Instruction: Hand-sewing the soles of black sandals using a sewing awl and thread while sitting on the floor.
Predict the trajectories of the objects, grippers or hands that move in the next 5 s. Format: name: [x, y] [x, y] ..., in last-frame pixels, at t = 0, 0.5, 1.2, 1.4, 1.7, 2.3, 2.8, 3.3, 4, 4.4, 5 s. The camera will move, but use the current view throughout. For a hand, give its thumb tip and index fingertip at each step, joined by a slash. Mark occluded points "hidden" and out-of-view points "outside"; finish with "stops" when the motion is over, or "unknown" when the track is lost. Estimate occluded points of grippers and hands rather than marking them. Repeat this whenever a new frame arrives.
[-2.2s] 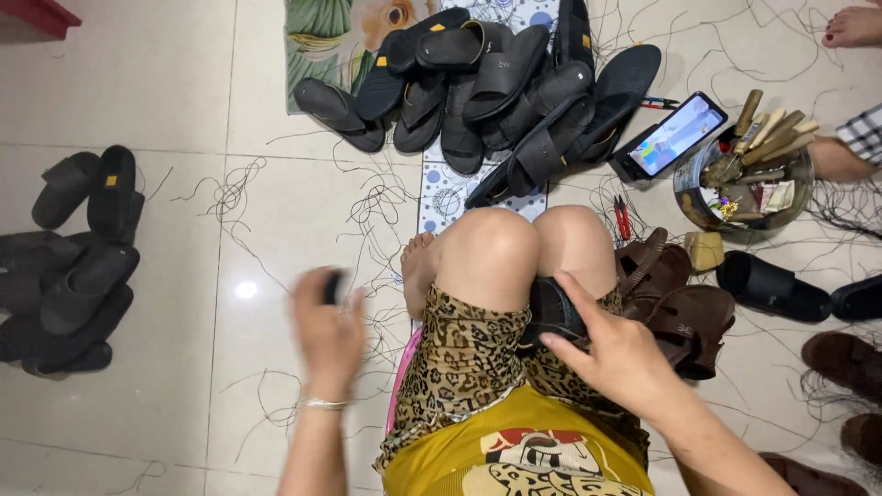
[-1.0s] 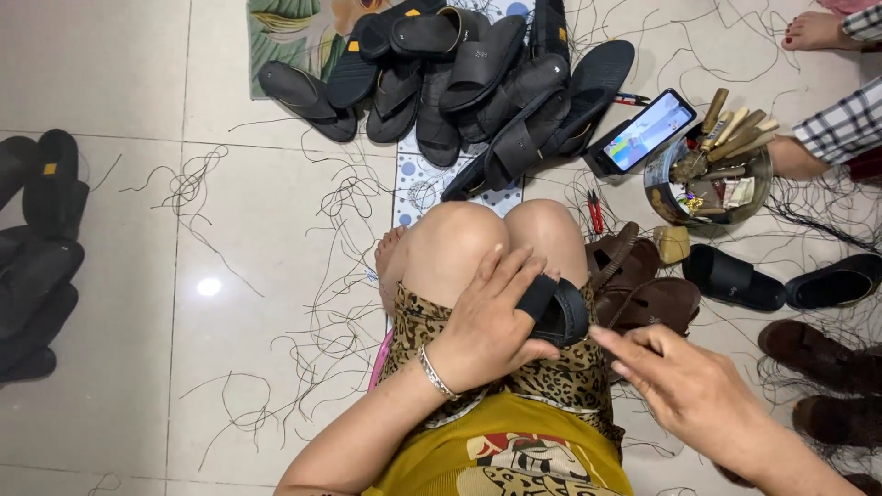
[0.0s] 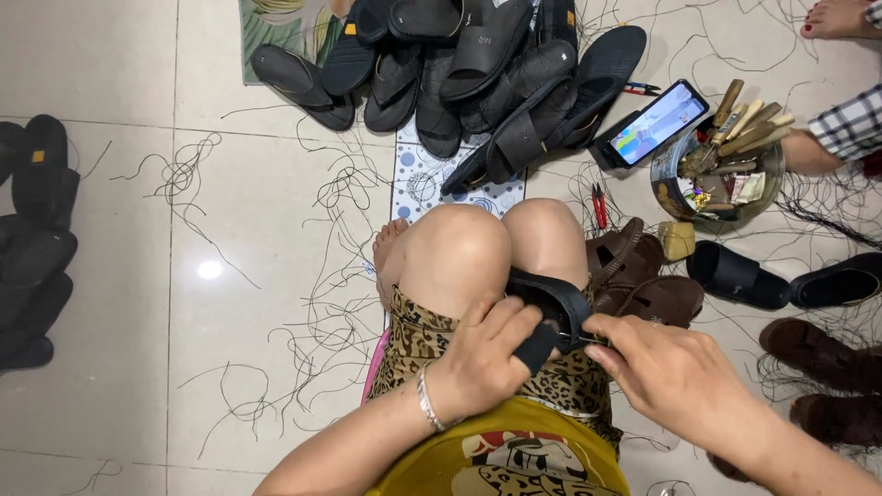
black slide sandal: [554, 306] [555, 308] [555, 309] [561, 309] [572, 309] [548, 304] stops
wooden-handled sewing awl: [601, 342] [593, 339] [633, 362] [634, 360] [658, 378] [586, 380] [788, 328] hidden hidden hidden hidden
black sewing thread: hidden hidden [604, 332] [606, 326] [613, 325] [557, 359] [511, 343] [511, 334] [458, 332] stops
left hand: [552, 354]/[542, 322] [551, 359]/[556, 348] [537, 328]/[547, 306] [543, 332]/[547, 285] [540, 333]/[549, 300] [545, 385]/[549, 370] [459, 367]/[425, 373] [438, 296]/[476, 317] [352, 239]/[366, 264] [348, 242]/[366, 262] [346, 241]/[364, 261]
right hand: [599, 351]/[597, 321] [617, 365]/[603, 325] [638, 339]/[622, 347] [638, 328]/[624, 335] [656, 331]/[643, 344] [561, 360]/[562, 342] [842, 284]/[835, 289] [586, 391]/[572, 355] [563, 326]/[556, 355] stops

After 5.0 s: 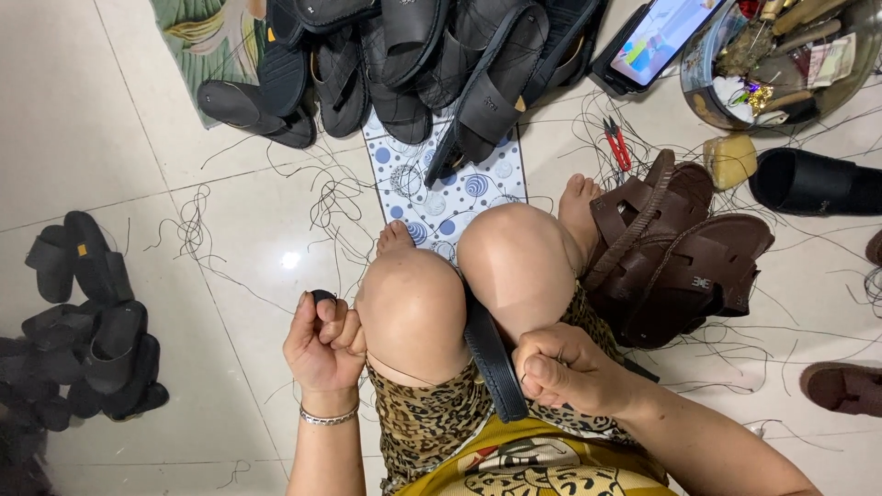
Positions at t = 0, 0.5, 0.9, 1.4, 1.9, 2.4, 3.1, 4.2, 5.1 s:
black slide sandal: [493, 361] [493, 361] [493, 361] [493, 361] [493, 361] [498, 339] [519, 323] [516, 335] [512, 333]
wooden-handled sewing awl: hidden hidden [598, 341] [614, 341] [610, 342] [612, 355] [718, 307] [574, 342] [564, 353]
black sewing thread: [425, 380] [422, 377] [448, 363] [494, 385] [413, 337] [558, 345] [420, 348] hidden [504, 376]
left hand: [304, 297]/[322, 319] [301, 299]/[319, 318] [381, 358]/[390, 349] [516, 485]/[512, 470] [434, 372]/[433, 356] [503, 361]/[475, 373] [276, 320]/[279, 299] [527, 384]/[499, 344] [503, 404]/[513, 382]
right hand: [531, 367]/[541, 393] [528, 358]/[539, 382] [578, 311]/[573, 340] [611, 298]/[600, 324] [608, 305]/[595, 329] [605, 312]/[594, 335] [683, 331]/[666, 247] [580, 354]/[574, 327] [586, 358]/[572, 341]

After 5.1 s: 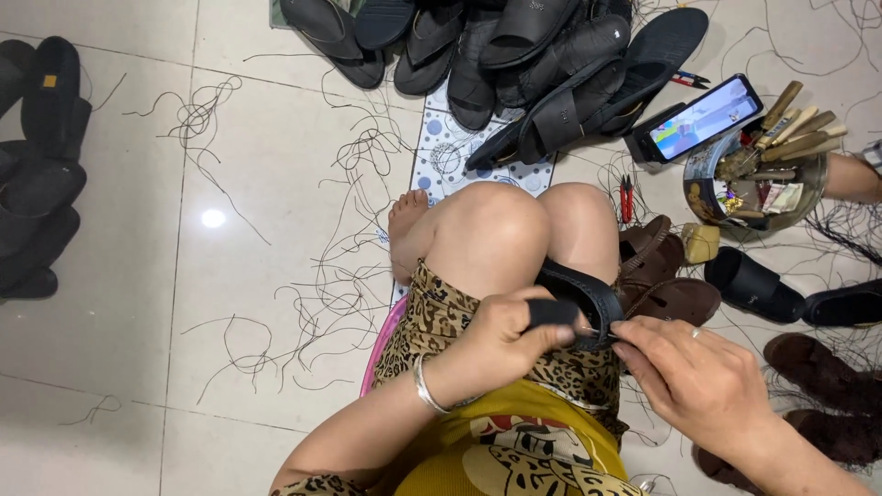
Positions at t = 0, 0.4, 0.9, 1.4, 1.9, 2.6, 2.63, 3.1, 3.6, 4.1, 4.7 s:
wooden-handled sewing awl: [612, 336] [770, 388] [722, 418] [666, 398] [662, 380] [657, 358] [657, 358] [669, 371] [664, 370] [655, 357] [775, 310]
black sewing thread: [582, 331] [652, 352] [640, 344] [633, 367] [499, 304] [604, 340] [603, 340] [608, 354] [607, 345] [607, 339] [483, 299]
left hand: [576, 355]/[587, 339] [567, 322]/[573, 299] [559, 306]/[572, 290] [535, 290]/[537, 291] [437, 292]/[432, 279] [573, 376]/[534, 373] [572, 380]/[533, 379] [565, 328]/[523, 343] [566, 326]/[528, 345] [572, 323]/[540, 346] [371, 245]/[382, 238]
right hand: [629, 345]/[628, 325] [750, 403]/[722, 341] [718, 368]/[703, 376] [670, 386]/[666, 413] [746, 304]/[742, 312] [625, 352]/[620, 306] [623, 355]/[614, 312] [620, 367]/[609, 365] [606, 371]/[600, 348] [654, 324]/[640, 358] [728, 342]/[745, 258]

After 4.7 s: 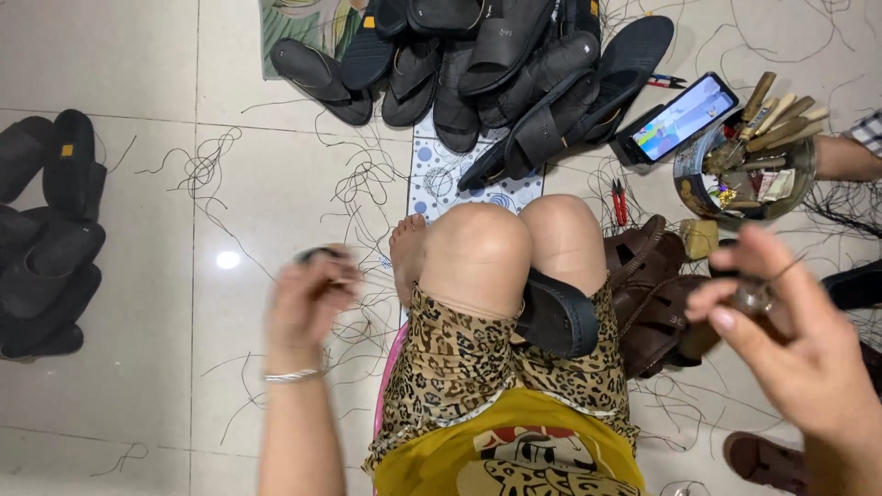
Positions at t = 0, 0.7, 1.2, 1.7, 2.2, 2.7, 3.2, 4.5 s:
black slide sandal: [557, 314] [576, 318] [568, 315] [569, 316] [571, 319] [562, 316] stops
wooden-handled sewing awl: [751, 298] [664, 345] [606, 340] [604, 346] [695, 399] hidden hidden [671, 296]
left hand: [360, 269]/[370, 261] [584, 361]/[548, 327] [568, 357]/[553, 319] [567, 350]/[571, 347] [558, 335]/[567, 320] [517, 353]/[530, 339] [501, 343]/[490, 347] [420, 314]/[419, 293]
right hand: [711, 334]/[717, 249] [670, 373]/[617, 334] [614, 347]/[607, 312] [641, 369]/[622, 325] [657, 388]/[655, 407] [656, 320]/[655, 322] [717, 294]/[732, 262] [651, 340]/[631, 288]

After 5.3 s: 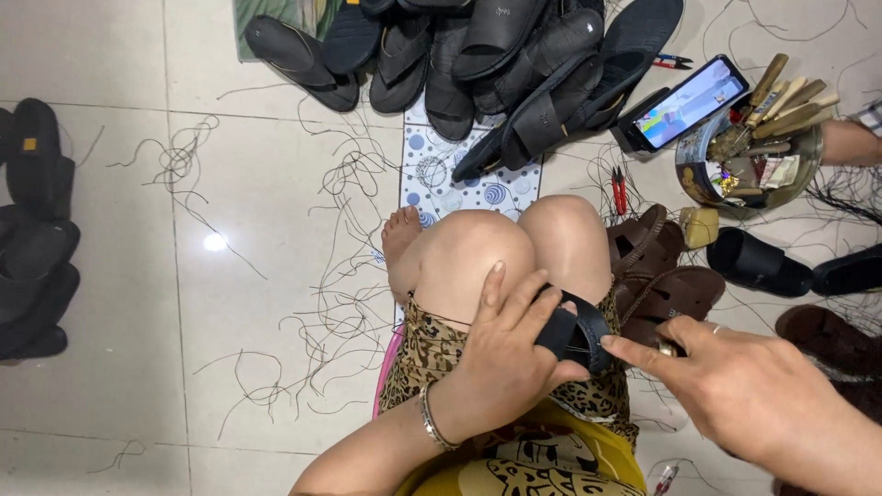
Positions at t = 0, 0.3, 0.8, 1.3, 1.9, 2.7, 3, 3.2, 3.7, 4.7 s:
black slide sandal: [579, 331] [573, 326] [569, 326] [569, 325] [572, 334] [573, 336] [573, 336] [573, 336] [573, 336] [575, 307]
wooden-handled sewing awl: [667, 347] [617, 340] [611, 348] [607, 349] [731, 377] [689, 360] [673, 353] [662, 349] [633, 351] hidden
black sewing thread: [441, 316] [441, 316] [468, 326] [468, 327] [448, 321] [563, 346] [523, 364] [526, 353] [467, 331] [430, 278]
left hand: [587, 373]/[545, 352] [582, 366]/[546, 356] [578, 437]/[584, 419] [560, 421]/[569, 403] [549, 343]/[556, 311] [539, 380]/[553, 356] [507, 384]/[509, 378] [459, 317]/[488, 343] [369, 263]/[392, 284] [303, 315]/[327, 332]
right hand: [680, 381]/[617, 339] [657, 375]/[624, 342] [628, 361]/[614, 328] [622, 360]/[607, 330] [725, 413]/[694, 344] [658, 316]/[658, 311] unknown

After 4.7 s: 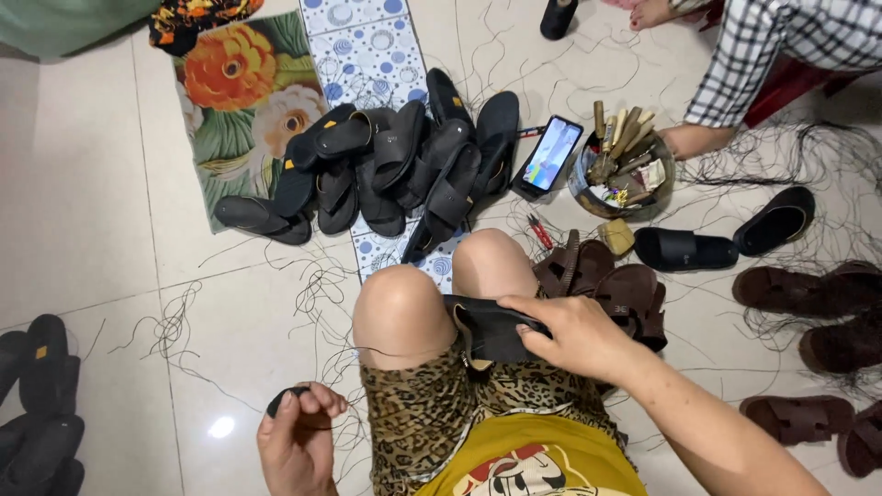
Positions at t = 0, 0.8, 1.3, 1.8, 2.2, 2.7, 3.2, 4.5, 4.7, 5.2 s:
black slide sandal: [496, 328] [478, 329] [478, 324] stops
wooden-handled sewing awl: hidden [564, 375] [576, 364] [580, 362] [587, 362] [588, 363] [582, 364] [516, 360] [516, 358] [601, 357]
black sewing thread: [393, 351] [413, 349] hidden hidden hidden hidden hidden [482, 362] [498, 364] [542, 372]
left hand: [281, 402]/[302, 410] [470, 418]/[459, 409] [326, 365]/[290, 350] [515, 380]/[484, 368] [516, 380]/[490, 332] [516, 380]/[489, 322] [516, 383]/[487, 324] [477, 391]/[488, 373] [493, 381]/[493, 359] [475, 360]/[473, 326]
right hand: [527, 338]/[506, 304] [533, 379]/[520, 330] [586, 378]/[541, 352] [599, 382]/[543, 354] [610, 383]/[551, 353] [608, 384]/[550, 357] [602, 384]/[547, 359] [539, 366]/[528, 349] [548, 365]/[528, 342] [585, 375]/[569, 359]

